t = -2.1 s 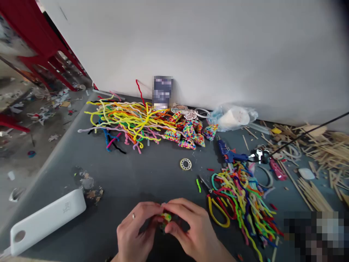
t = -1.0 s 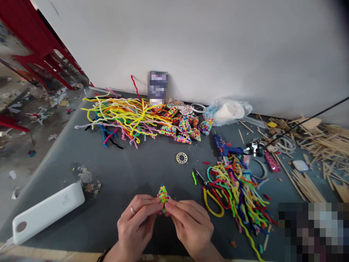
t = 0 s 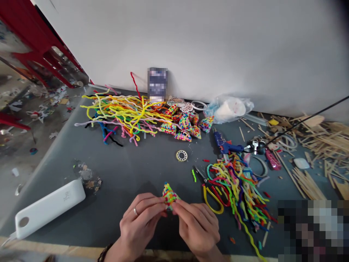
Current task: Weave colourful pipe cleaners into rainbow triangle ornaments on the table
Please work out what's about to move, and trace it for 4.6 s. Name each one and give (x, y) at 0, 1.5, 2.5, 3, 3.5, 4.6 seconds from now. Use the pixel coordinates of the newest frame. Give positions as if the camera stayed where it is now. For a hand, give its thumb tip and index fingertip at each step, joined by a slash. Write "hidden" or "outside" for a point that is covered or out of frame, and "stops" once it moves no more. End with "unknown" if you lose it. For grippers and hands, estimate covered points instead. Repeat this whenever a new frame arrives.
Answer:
woven rainbow triangle ornament: (169, 196) (165, 200) (172, 193) (167, 196) (165, 196) (164, 202)
left hand: (161, 207)/(167, 208) (160, 194)/(169, 194) (170, 220)/(163, 177) (171, 209)/(165, 186) (167, 206)/(167, 196) (157, 220)/(169, 218)
right hand: (182, 208)/(172, 205) (179, 210)/(175, 204) (186, 192)/(184, 191) (174, 200)/(172, 192) (176, 207)/(174, 203) (174, 224)/(167, 218)

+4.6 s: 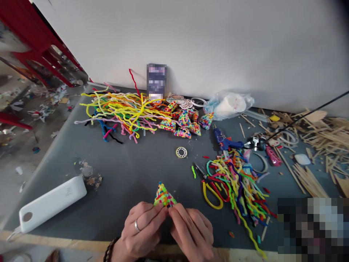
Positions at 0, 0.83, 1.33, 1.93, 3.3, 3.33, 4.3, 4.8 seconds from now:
woven rainbow triangle ornament: (164, 197) (165, 192) (162, 189) (164, 192) (165, 193) (164, 191) (166, 200) (167, 200)
left hand: (157, 214)/(168, 212) (164, 196)/(163, 194) (153, 204)/(167, 201) unknown
right hand: (174, 218)/(167, 213) (175, 198)/(173, 195) (179, 206)/(171, 200) (179, 215)/(173, 206) (175, 213)/(168, 206) (174, 211)/(169, 204) (175, 206)/(173, 204) (177, 204)/(175, 203)

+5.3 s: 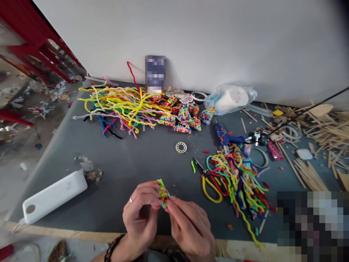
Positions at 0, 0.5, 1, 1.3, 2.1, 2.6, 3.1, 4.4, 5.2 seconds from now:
woven rainbow triangle ornament: (163, 194) (166, 197) (170, 196) (165, 199) (169, 196) (168, 195) (168, 195) (167, 197) (169, 199)
left hand: (156, 200)/(160, 207) (161, 208)/(165, 220) (154, 201)/(156, 179) (157, 186)/(170, 184) (163, 196)/(173, 187) (163, 195)/(170, 188) (165, 195)/(172, 187) (164, 203)/(171, 187) (164, 199)/(173, 187)
right hand: (173, 206)/(168, 204) (177, 207)/(171, 208) (186, 201)/(177, 203) (183, 199)/(174, 202) (191, 196)/(181, 199) (183, 189)/(175, 195) (178, 191)/(173, 194) (177, 197)/(174, 194) (184, 191)/(177, 195)

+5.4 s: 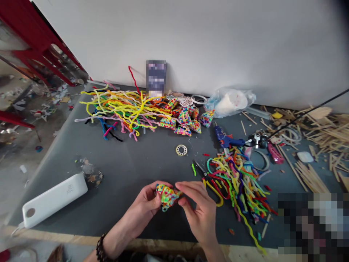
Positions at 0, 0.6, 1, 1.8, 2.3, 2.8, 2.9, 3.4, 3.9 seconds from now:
woven rainbow triangle ornament: (168, 196) (166, 193) (170, 187) (170, 191) (171, 190) (169, 192) (169, 195) (177, 193) (175, 187)
left hand: (164, 196)/(170, 186) (169, 197)/(170, 184) (166, 200)/(162, 169) (160, 197)/(165, 195) (157, 198)/(164, 199) (152, 193)/(158, 199) (153, 191)/(156, 197) (164, 195)/(165, 190) (165, 192)/(164, 190)
right hand: (179, 195)/(175, 189) (178, 193)/(174, 195) (182, 185)/(181, 185) (176, 192)/(173, 188) (176, 194)/(175, 189) (178, 201)/(174, 189) (175, 216)/(179, 180) (179, 203)/(180, 179) (185, 192)/(182, 179)

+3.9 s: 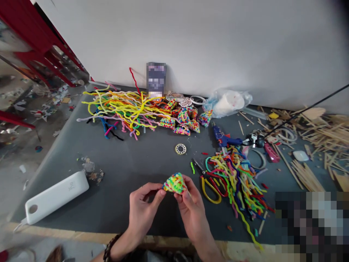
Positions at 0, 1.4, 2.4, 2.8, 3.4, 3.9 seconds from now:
woven rainbow triangle ornament: (174, 184) (171, 188) (167, 188) (166, 186) (162, 183) (165, 185)
left hand: (165, 189)/(164, 187) (161, 189)/(162, 187) (162, 193)/(161, 178) (164, 192)/(158, 172) (157, 188)/(154, 174) (159, 192)/(164, 193)
right hand: (184, 188)/(182, 177) (168, 197)/(167, 189) (166, 198)/(165, 185) (173, 195)/(171, 197) (170, 192)/(167, 198) (176, 196)/(169, 192)

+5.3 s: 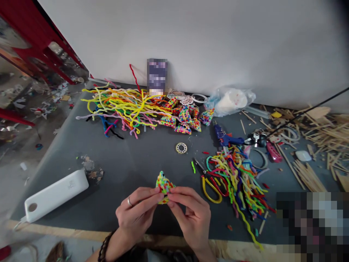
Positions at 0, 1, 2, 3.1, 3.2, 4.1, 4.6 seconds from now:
woven rainbow triangle ornament: (163, 188) (177, 185) (167, 201) (170, 186) (171, 185) (178, 168) (199, 127)
left hand: (157, 197)/(165, 198) (163, 191)/(162, 187) (155, 198)/(162, 185) (156, 183)/(162, 174) (161, 190)/(165, 176) (151, 175)/(158, 173) (155, 188)/(164, 193)
right hand: (171, 201)/(168, 198) (178, 194)/(181, 174) (174, 210)/(173, 191) (176, 193)/(176, 180) (179, 188)/(179, 174) (189, 173)/(185, 176) (202, 137)/(203, 138)

